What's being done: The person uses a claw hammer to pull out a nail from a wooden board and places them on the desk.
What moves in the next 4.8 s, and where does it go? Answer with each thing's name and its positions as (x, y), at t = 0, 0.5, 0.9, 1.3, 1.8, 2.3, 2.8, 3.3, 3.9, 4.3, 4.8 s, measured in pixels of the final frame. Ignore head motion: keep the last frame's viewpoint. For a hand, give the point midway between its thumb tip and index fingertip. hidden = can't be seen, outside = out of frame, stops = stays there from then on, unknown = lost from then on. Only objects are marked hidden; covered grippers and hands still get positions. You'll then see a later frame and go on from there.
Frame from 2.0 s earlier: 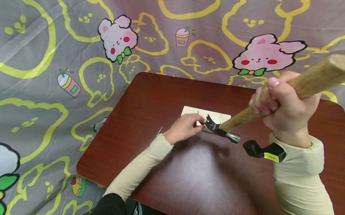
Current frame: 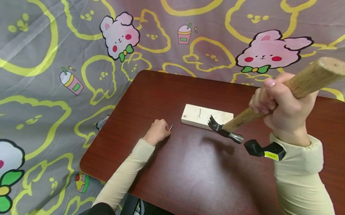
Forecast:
claw hammer with wooden handle: (254, 112) (253, 112) (252, 112) (246, 107) (239, 100) (231, 97) (224, 96) (227, 97) (235, 99) (239, 99) (243, 98)
pale wooden board: (207, 118) (207, 118) (207, 118) (210, 119) (213, 123) (214, 125) stops
left hand: (169, 134) (168, 134) (182, 118) (195, 114) (197, 117) (199, 119) (200, 119) stops
right hand: (274, 92) (273, 93) (268, 91) (251, 86) (237, 80) (223, 76) (215, 75) (220, 74) (232, 79) (240, 80) (244, 78)

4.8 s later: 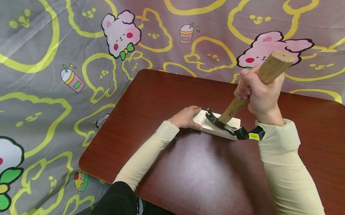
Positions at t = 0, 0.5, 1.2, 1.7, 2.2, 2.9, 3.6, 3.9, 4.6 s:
claw hammer with wooden handle: (244, 98) (246, 98) (249, 99) (250, 99) (250, 100) (252, 104) (252, 104) (251, 104) (262, 109)
thin metal nail: (207, 113) (208, 114) (209, 114) (208, 114) (208, 115) (180, 124) (179, 131) (179, 132) (181, 135)
left hand: (202, 118) (202, 118) (207, 118) (207, 121) (206, 119) (180, 127) (177, 137) stops
right hand: (246, 78) (249, 79) (253, 80) (254, 81) (254, 81) (255, 85) (253, 85) (252, 85) (264, 90)

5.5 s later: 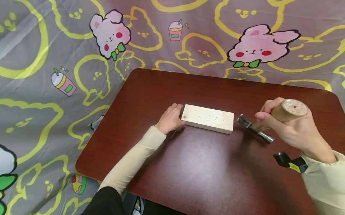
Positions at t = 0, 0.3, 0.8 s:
claw hammer with wooden handle: (270, 121) (261, 125) (250, 140)
left hand: (183, 115) (188, 114) (191, 114)
right hand: (258, 118) (248, 132) (233, 157)

